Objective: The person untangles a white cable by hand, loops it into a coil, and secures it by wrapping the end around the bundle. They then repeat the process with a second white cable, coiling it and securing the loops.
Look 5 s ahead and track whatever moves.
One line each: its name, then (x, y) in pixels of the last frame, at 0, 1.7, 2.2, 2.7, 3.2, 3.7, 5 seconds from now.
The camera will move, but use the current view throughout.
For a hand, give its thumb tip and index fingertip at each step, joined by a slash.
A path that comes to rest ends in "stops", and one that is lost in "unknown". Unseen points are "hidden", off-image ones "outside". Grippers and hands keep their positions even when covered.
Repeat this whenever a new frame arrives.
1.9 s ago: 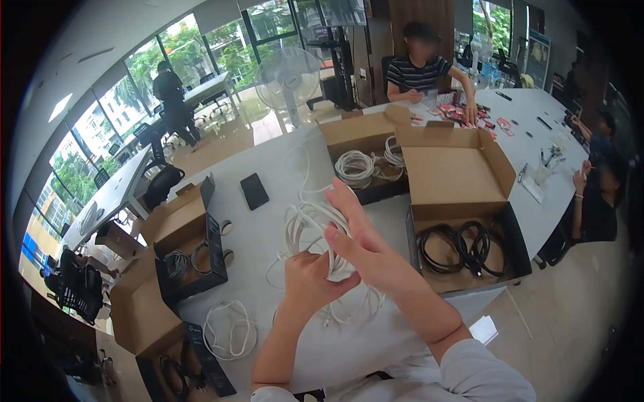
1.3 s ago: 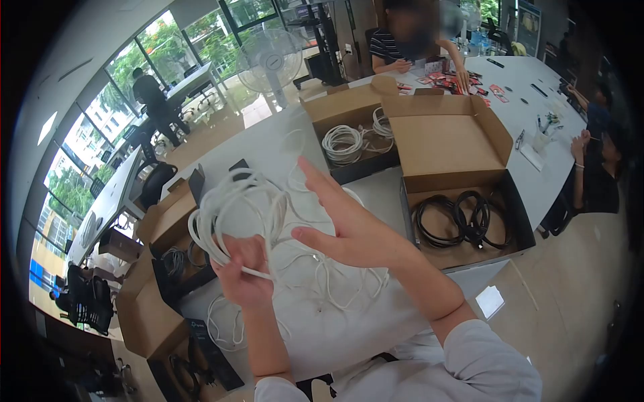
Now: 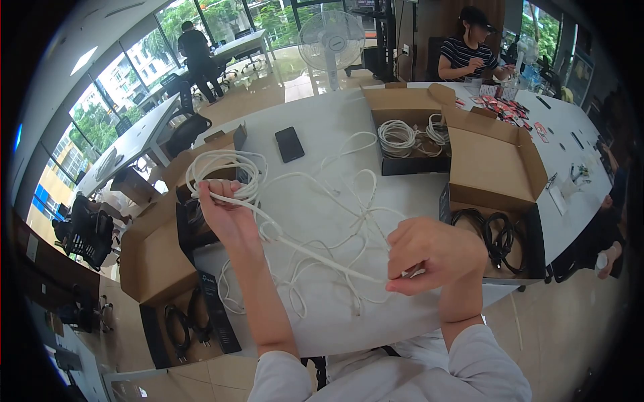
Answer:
long thick white cable: (229, 179) (368, 175) (354, 172) (338, 168) (372, 198) (391, 237) (383, 231)
left hand: (201, 182)/(214, 201) (315, 199)/(328, 173) unknown
right hand: (393, 286)/(406, 280) (403, 235)/(406, 221) unknown

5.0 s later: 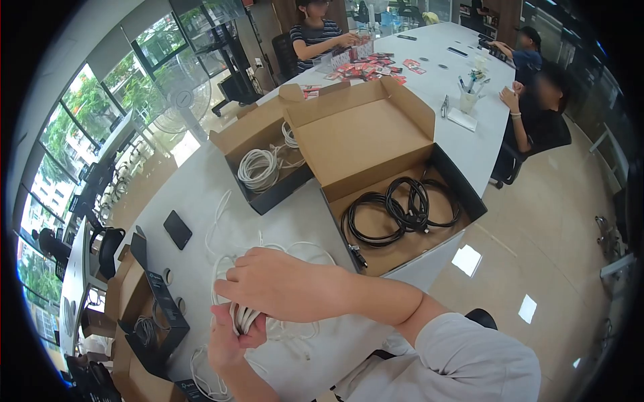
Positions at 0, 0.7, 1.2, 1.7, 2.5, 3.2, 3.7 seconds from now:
long thick white cable: (240, 310) (244, 272) (347, 161) (281, 288) (232, 309) (228, 320) hidden
left hand: (203, 303)/(258, 318) (165, 291)/(199, 273) (165, 301)/(189, 289) (212, 337)/(138, 295) (250, 328)/(246, 314) (189, 332)/(215, 326) unknown
right hand: (259, 306)/(241, 293) (273, 251)/(255, 241) (355, 118)/(343, 118) (274, 257)/(267, 244) (258, 302)/(251, 292) (265, 313)/(261, 301) unknown

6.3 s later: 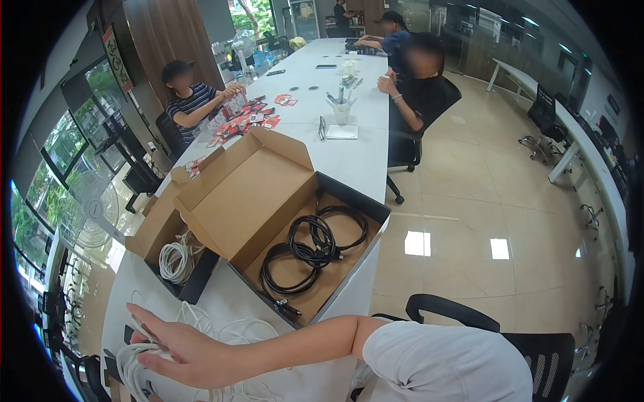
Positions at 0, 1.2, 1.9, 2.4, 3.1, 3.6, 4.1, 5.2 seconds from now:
long thick white cable: hidden (167, 385) (161, 379) (136, 370) (132, 373) (139, 386) (141, 388) (156, 363)

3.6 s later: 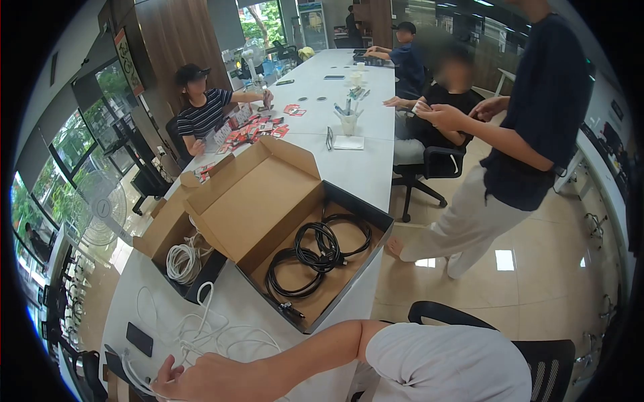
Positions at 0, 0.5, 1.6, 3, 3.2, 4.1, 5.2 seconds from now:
long thick white cable: (141, 376) (143, 378) (161, 354) (186, 366) (185, 371) (169, 367) outside
left hand: (172, 366)/(167, 362) (150, 385)/(129, 387) (154, 375)/(155, 354) (178, 374)/(179, 370) (176, 376)/(187, 388) (159, 390)/(170, 378) unknown
right hand: (197, 399)/(169, 386) outside/(147, 390) (167, 351)/(145, 338) (192, 368)/(184, 359) (193, 371)/(174, 351) (166, 359)/(161, 352) (205, 343)/(182, 329)

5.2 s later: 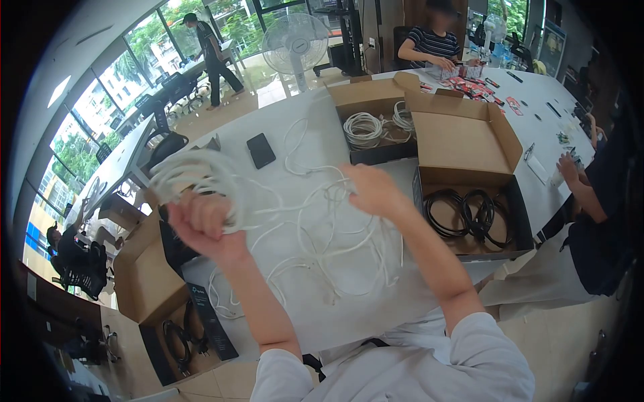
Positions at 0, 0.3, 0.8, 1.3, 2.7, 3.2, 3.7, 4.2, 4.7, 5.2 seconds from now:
long thick white cable: (201, 189) (160, 237) (279, 209) (305, 198) (381, 189) (350, 189) (324, 180) (355, 175) (325, 166) (271, 165)
left hand: (168, 204)/(186, 223) (135, 253)/(137, 249) (221, 209)/(224, 218) (265, 180)/(273, 171) (300, 162)/(354, 190) (279, 170)/(313, 189) (258, 173)/(286, 177) (314, 173)/(327, 189) (283, 163)/(301, 169) (228, 168)/(238, 187)
right hand: (353, 194)/(345, 168) (403, 157)/(409, 142) (323, 155)/(289, 173) (332, 197)/(315, 202) (398, 163)/(388, 191) (362, 154)/(350, 168) (345, 179)/(340, 156) (367, 160)/(357, 157) (355, 149)/(346, 134) (328, 217)/(330, 191)

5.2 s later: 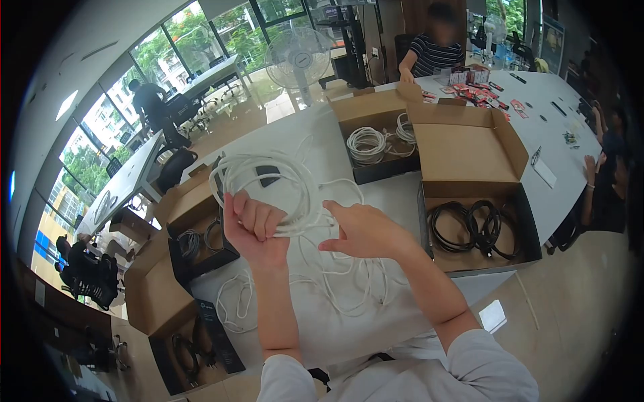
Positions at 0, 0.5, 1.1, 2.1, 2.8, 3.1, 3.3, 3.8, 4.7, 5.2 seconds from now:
long thick white cable: (268, 191) (289, 202) (323, 211) (358, 212) (401, 177) (408, 172) (397, 182) (376, 195) (371, 205) (403, 176)
left hand: (226, 196)/(236, 214) (244, 196)/(252, 220) (302, 198)/(309, 194) (327, 245)/(290, 168) (196, 208)/(196, 202) (247, 186)/(253, 187) (269, 199)/(254, 175) (322, 216)/(324, 179) (319, 242)/(303, 223) (211, 229)/(199, 221)
right hand: (327, 240)/(329, 213) (346, 192)/(331, 179) (366, 203)/(334, 177) (368, 187)/(364, 189) (427, 163)/(421, 154) (433, 159)/(426, 147) (424, 170)/(414, 148) (415, 200)/(392, 180) (412, 196)/(389, 174) (423, 156)/(419, 151)

